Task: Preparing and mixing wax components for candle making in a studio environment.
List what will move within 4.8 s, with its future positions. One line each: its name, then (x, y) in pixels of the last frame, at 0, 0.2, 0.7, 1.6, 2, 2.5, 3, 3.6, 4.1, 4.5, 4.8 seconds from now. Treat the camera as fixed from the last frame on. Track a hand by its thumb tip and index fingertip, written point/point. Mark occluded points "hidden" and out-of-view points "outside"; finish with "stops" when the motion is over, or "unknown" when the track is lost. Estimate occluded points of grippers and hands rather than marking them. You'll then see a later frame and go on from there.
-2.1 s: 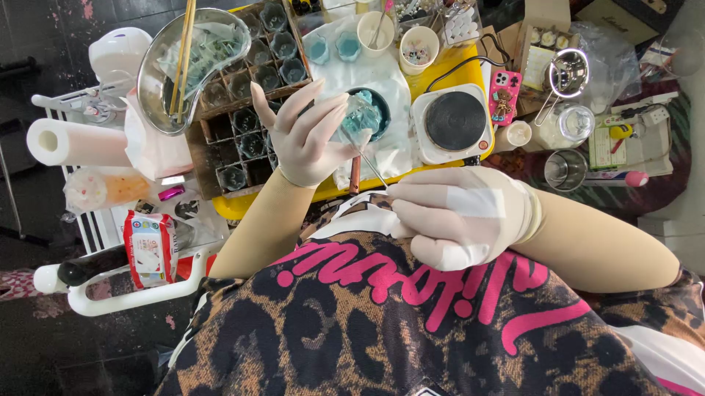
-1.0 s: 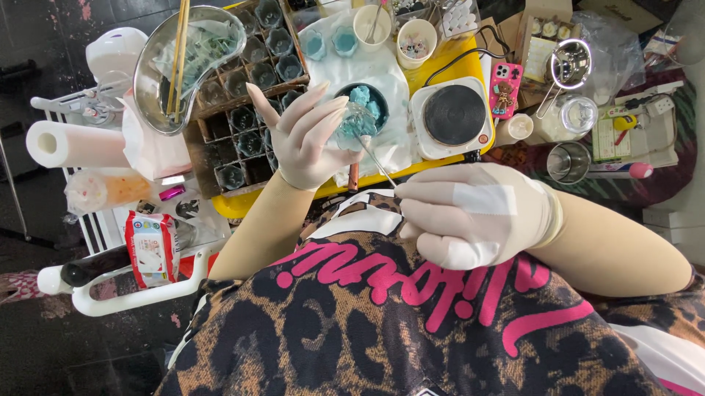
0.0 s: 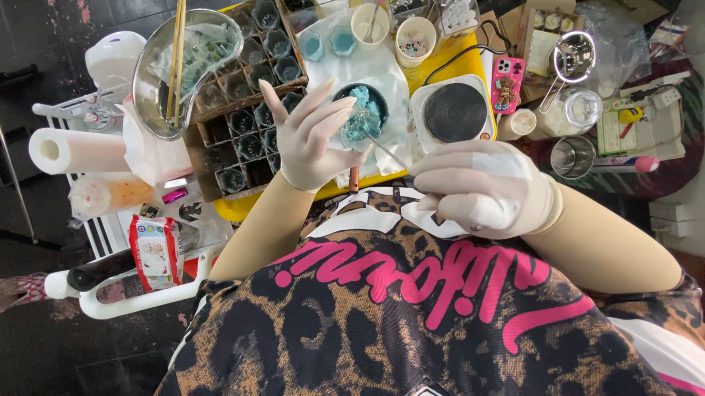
long thin metal spoon: (398, 161) (417, 144) (407, 122) (421, 116) (414, 123) (415, 113) (415, 108) (397, 128) (406, 153) (411, 153) (421, 151)
clear faceted glass with wax scraps: (357, 126) (353, 124) (352, 126) (361, 114) (366, 116) (369, 112) (275, 147) (234, 170) stops
left hand: (371, 136)/(342, 117) (369, 135)/(347, 109) (357, 144)/(343, 118) (348, 129)/(361, 98) (347, 131)/(360, 98) (354, 132)/(366, 100) (279, 164)/(270, 132) (264, 183)/(237, 176) (301, 117)/(285, 96) (341, 61)/(320, 38) (344, 63)/(321, 38)
right hand: (422, 205)/(440, 197) (452, 148)/(480, 157) (421, 120)/(443, 118) (432, 110)/(449, 113) (422, 120)/(439, 122) (423, 108)/(442, 112) (428, 105)/(447, 108) (414, 130)/(430, 131) (415, 162)/(430, 167) (426, 164)/(439, 172) (437, 161)/(450, 169)

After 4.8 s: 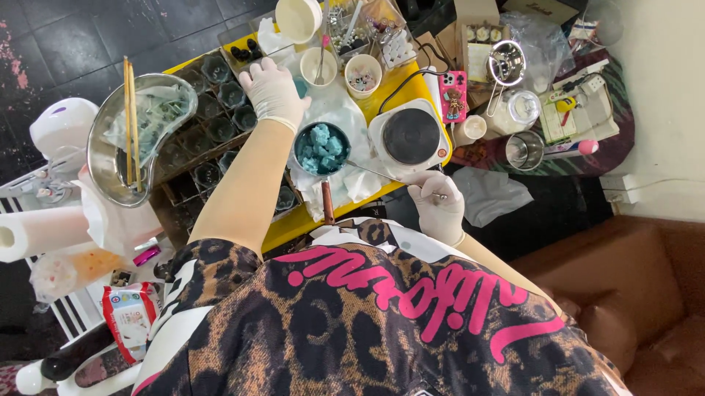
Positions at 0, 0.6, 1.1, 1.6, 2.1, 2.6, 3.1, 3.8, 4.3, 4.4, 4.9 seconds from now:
long thin metal spoon: (394, 180) (396, 178) (398, 182) (389, 177) (394, 181) (409, 174) (476, 147) (422, 156) (397, 144) (391, 145) (385, 147)
faceted glass of teal wax: (298, 87) (387, 113) (427, 116) (385, 131) stops
faceted glass of teal wax: (272, 94) (272, 94) (272, 94) (272, 94) (272, 94) (261, 93) (323, 132) (373, 152) stops
left hand: (309, 101)/(283, 81) (382, 133)/(382, 93) (408, 130)/(418, 98) (304, 112)/(284, 94) (273, 104)/(235, 90) (272, 101)/(241, 88) (342, 146)/(320, 123) (381, 170)/(366, 148) stops
right hand: (411, 188)/(425, 194) (411, 193)/(426, 197) (409, 194)/(425, 198) (407, 189)/(422, 190) (412, 187)/(429, 193) (432, 179)/(445, 186) (519, 153)/(537, 152) (430, 153)/(449, 148) (388, 146)/(402, 138) (380, 148)/(393, 142) (377, 147)/(384, 142)

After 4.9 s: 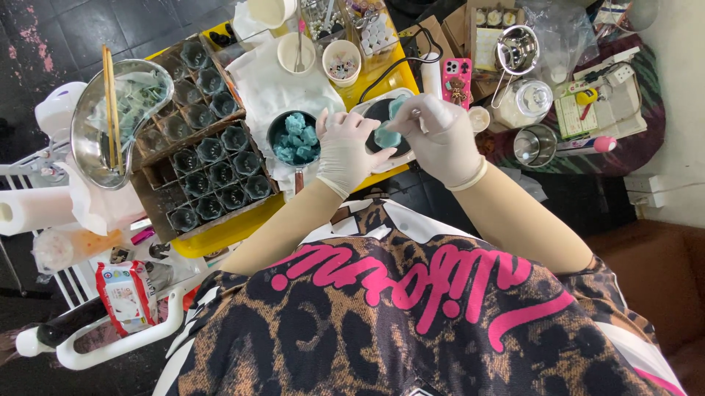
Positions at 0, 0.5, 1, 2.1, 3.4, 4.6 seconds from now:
long thin metal spoon: (401, 123) (403, 129) (413, 122) (400, 122) (403, 134) (407, 141)
right hand: (392, 124)/(400, 118) (400, 128)/(407, 125) (413, 122)/(420, 115) (403, 125)/(403, 115) (420, 140)/(407, 132) (416, 147)/(406, 141)

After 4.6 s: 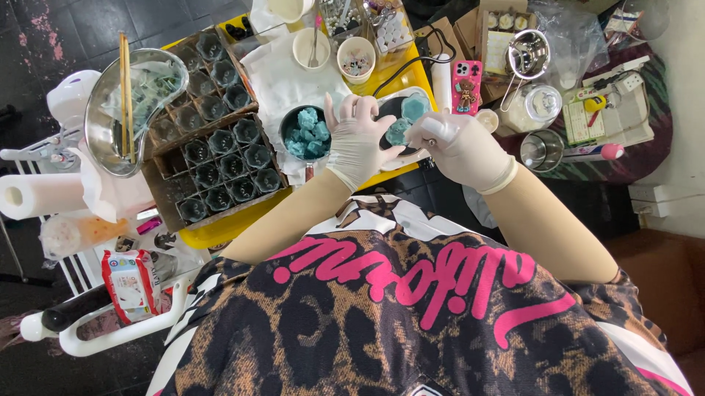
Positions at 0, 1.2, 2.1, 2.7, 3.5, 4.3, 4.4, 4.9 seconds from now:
long thin metal spoon: (416, 139) (420, 136) (424, 133) (417, 128) (436, 115) (444, 106) (445, 110) (441, 95)
faceted glass of teal wax: (414, 108) (414, 108) (414, 108) (414, 108) (414, 108) (414, 108) (414, 108) (403, 98)
faceted glass of teal wax: (398, 132) (396, 133) (399, 130) (396, 129) (415, 126) (407, 117) (385, 108) (385, 108)
left hand: (400, 151)/(389, 128) (398, 153)/(391, 126) (401, 151)/(391, 125) (401, 151)/(392, 123) (409, 149)/(400, 120) (404, 146)/(395, 113) (401, 144)/(388, 100) (409, 132)/(393, 92)
right hand: (425, 145)/(415, 138) (437, 137)/(430, 137) (437, 134)/(434, 130) (417, 128)/(424, 126) (431, 113)/(448, 103) (448, 108)/(463, 100) (453, 111)/(467, 101) (448, 95)/(462, 87)

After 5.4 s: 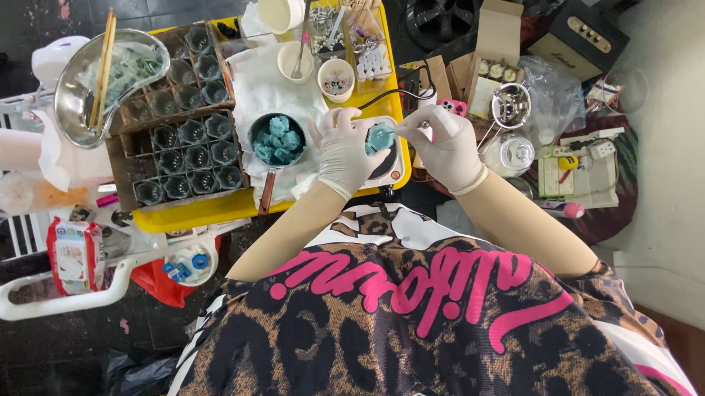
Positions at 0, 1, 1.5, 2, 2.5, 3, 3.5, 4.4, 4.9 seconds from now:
long thin metal spoon: (403, 129) (403, 136) (389, 141) (385, 133) (386, 133) (381, 142) (381, 139) (417, 118) (369, 142)
left hand: (385, 155)/(376, 126) (390, 154)/(380, 135) (377, 155)/(363, 126) (373, 162)/(371, 129) (370, 158)/(364, 134) (373, 159)/(366, 128) (378, 155)/(371, 137) (349, 164)/(330, 124) (264, 159)/(247, 141)
right hand: (399, 132)/(409, 127) (402, 137)/(409, 134) (389, 144)/(393, 140) (386, 132)/(392, 129) (389, 135)/(391, 131) (388, 144)/(386, 141) (383, 138)/(387, 135) (421, 111)/(444, 104) (382, 135)/(404, 135)

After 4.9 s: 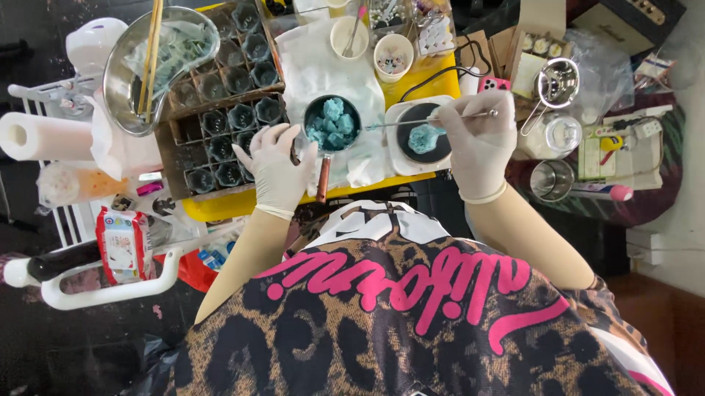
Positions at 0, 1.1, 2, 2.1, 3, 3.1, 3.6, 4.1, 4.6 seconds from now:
long thin metal spoon: (430, 121) (346, 167) (379, 177) (392, 164) (384, 159) (385, 161) (412, 160) (372, 167) (384, 160)
left hand: (314, 146)/(297, 128) (330, 177)/(311, 180) stops
right hand: (444, 113)/(470, 111) (364, 208)/(344, 194) (385, 192)/(385, 184) (410, 174)/(412, 168) (407, 161)/(406, 155) (409, 162)/(407, 157) (438, 164)/(434, 155) (376, 194)/(371, 186) (396, 178)/(397, 168)

